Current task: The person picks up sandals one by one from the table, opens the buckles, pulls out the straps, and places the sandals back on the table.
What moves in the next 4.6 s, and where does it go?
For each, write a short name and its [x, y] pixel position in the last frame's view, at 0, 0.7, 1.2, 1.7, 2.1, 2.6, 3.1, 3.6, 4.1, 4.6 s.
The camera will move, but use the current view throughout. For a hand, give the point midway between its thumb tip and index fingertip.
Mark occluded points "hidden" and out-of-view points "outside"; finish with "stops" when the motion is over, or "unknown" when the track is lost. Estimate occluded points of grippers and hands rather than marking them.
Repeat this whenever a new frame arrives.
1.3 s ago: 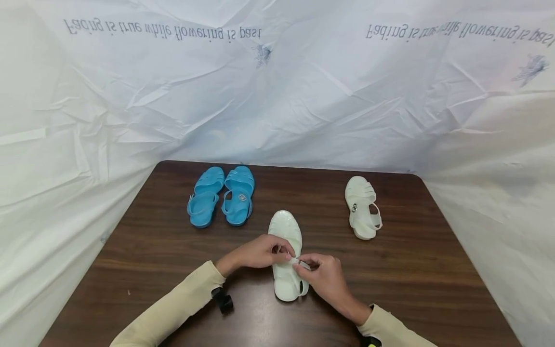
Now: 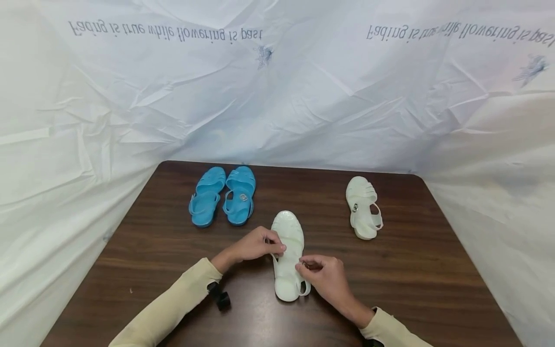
white sandal: [289, 255] [288, 256] [289, 257] [289, 257] [289, 256] [289, 255] [290, 254] [291, 250] [297, 239] [311, 224]
left hand: [286, 255] [297, 250] [293, 248] [294, 249] [287, 249] [281, 265] [283, 268] [285, 263] [292, 252] [306, 240]
right hand: [299, 265] [306, 253] [329, 256] [320, 250] [302, 256] [298, 268] [308, 274] [307, 270] [313, 255] [329, 238]

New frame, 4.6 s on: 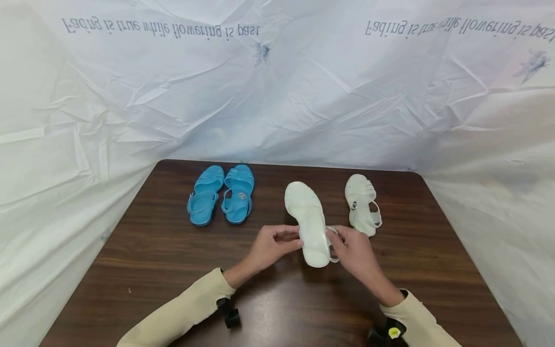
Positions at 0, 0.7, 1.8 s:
white sandal: [310, 223] [347, 200] [403, 197]
left hand: [305, 239] [324, 216] [279, 204]
right hand: [328, 236] [371, 210] [428, 211]

